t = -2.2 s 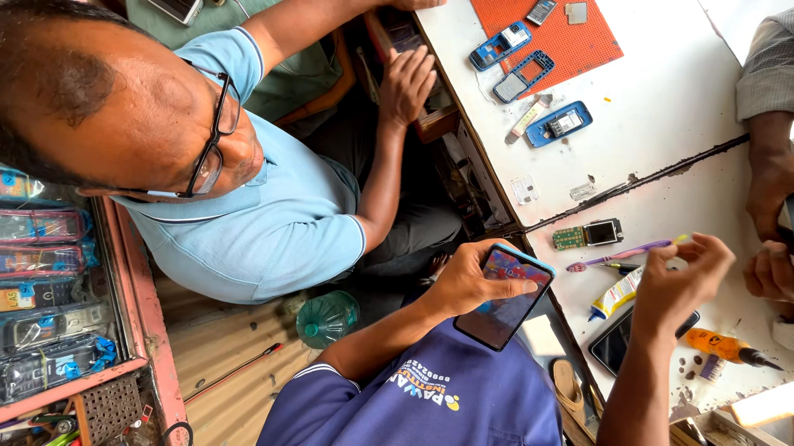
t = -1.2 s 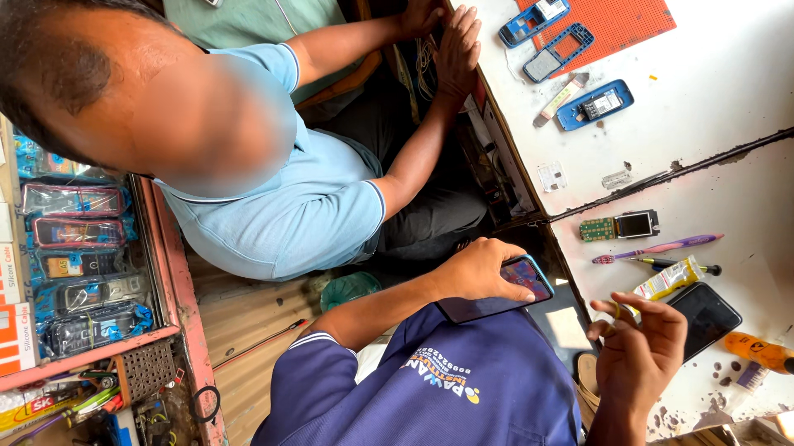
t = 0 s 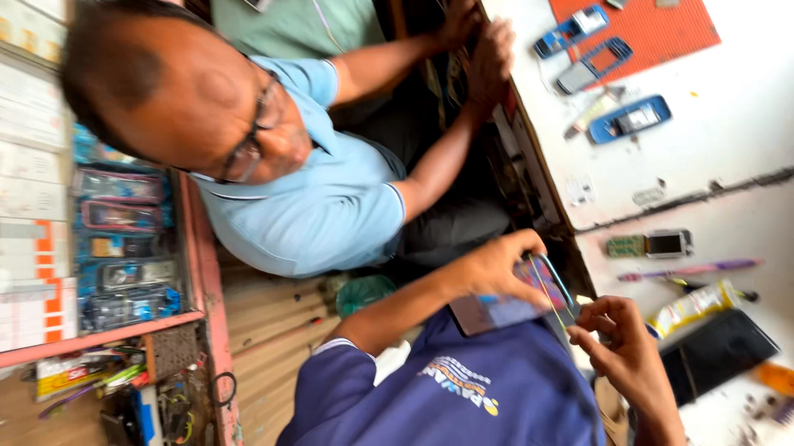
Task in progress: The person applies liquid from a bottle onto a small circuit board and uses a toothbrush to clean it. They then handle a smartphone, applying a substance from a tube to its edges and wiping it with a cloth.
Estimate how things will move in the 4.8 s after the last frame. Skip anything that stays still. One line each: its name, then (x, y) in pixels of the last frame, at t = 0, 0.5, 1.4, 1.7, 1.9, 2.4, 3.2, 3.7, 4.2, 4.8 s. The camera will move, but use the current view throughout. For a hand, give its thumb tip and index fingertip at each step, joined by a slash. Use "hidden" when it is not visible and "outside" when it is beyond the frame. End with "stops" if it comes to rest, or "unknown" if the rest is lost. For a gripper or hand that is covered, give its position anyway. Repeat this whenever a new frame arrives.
smartphone with light blue frame: (509, 299) (511, 282) (543, 298) (537, 308) (538, 307) (516, 302) (501, 289) (541, 288) (548, 304) (543, 327)
yellow rubber band: (555, 295) (619, 348) (600, 290) (571, 295) (568, 296) (565, 306) (582, 305) (603, 316) (576, 298) (561, 314)
left hand: (542, 306)/(540, 259) (537, 275)/(531, 239) (576, 313)/(567, 270) (568, 311)/(562, 278) (568, 314)/(559, 283) (551, 311)/(549, 279) (532, 288)/(542, 255) (560, 296)/(561, 257) (578, 316)/(596, 258) (564, 342)/(579, 282)
right hand: (575, 338)/(593, 318) (738, 442)/outside (600, 309)/(586, 280) (556, 307)/(572, 292) (556, 304)/(567, 297) (584, 317)/(576, 308) (633, 350)/(633, 346) (702, 368)/(706, 374) (587, 319)/(601, 281) (573, 315)/(574, 305)

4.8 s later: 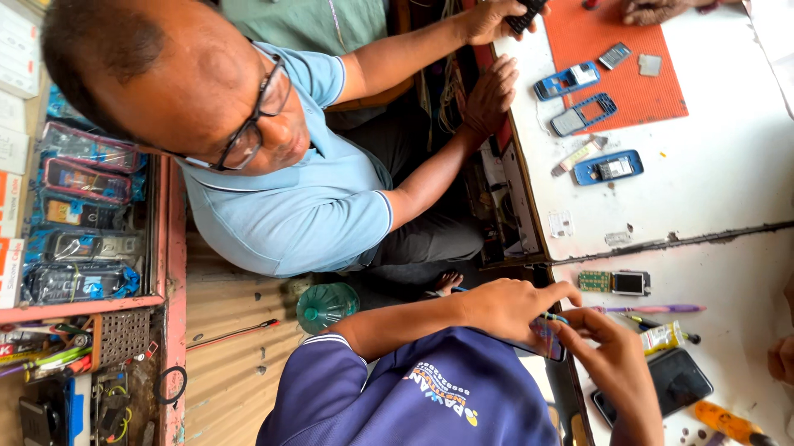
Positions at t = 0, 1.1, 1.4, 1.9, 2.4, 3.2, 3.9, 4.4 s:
smartphone with light blue frame: (531, 334) (524, 318) (522, 317) (523, 352) (522, 352) (535, 318) (553, 342) (544, 358)
yellow rubber band: (551, 325) (565, 297) (563, 296) (574, 361) (573, 365) (577, 305) (588, 323) (584, 334)
left hand: (552, 352)/(574, 296) (565, 320)/(566, 291) (564, 321)/(566, 290) (565, 383)/(592, 270) (561, 384)/(593, 277) (573, 325)/(578, 300) (586, 346)/(596, 326) (581, 355)/(592, 336)
right hand: (561, 327)/(562, 318) (585, 327)/(599, 312) (586, 329)/(598, 315) (595, 304)/(569, 324) (592, 301)/(576, 332) (602, 343)/(608, 329) (608, 357)/(628, 348) (619, 360)/(626, 360)

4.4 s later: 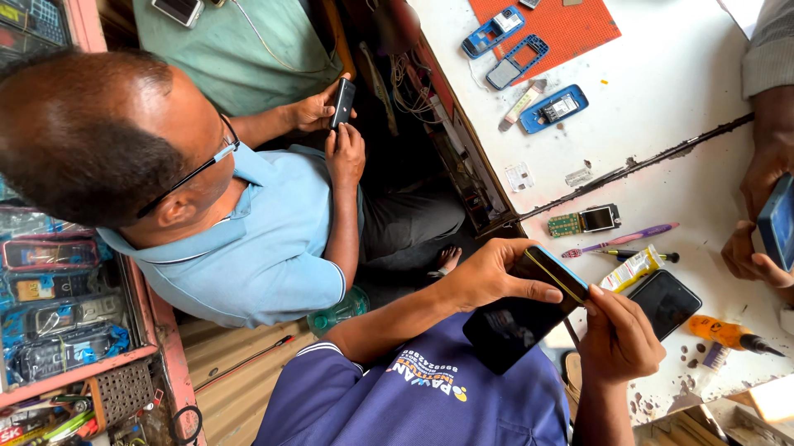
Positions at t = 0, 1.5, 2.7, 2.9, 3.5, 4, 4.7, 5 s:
smartphone with light blue frame: (525, 310) (540, 289) (544, 300) stops
yellow rubber band: (555, 276) (549, 262) (565, 261) (568, 260) (577, 263) (572, 264) stops
left hand: (554, 297)/(561, 276) (570, 275)/(578, 252) (588, 278)/(600, 260) (582, 283)/(602, 266) (581, 276)/(590, 251) (575, 282)/(584, 253) (584, 304)/(595, 277) (583, 304)/(589, 278)
right hand: (594, 291)/(600, 289) (550, 309)/(566, 292) (552, 313)/(573, 296) (552, 313)/(573, 296) (551, 314)/(571, 296) stops

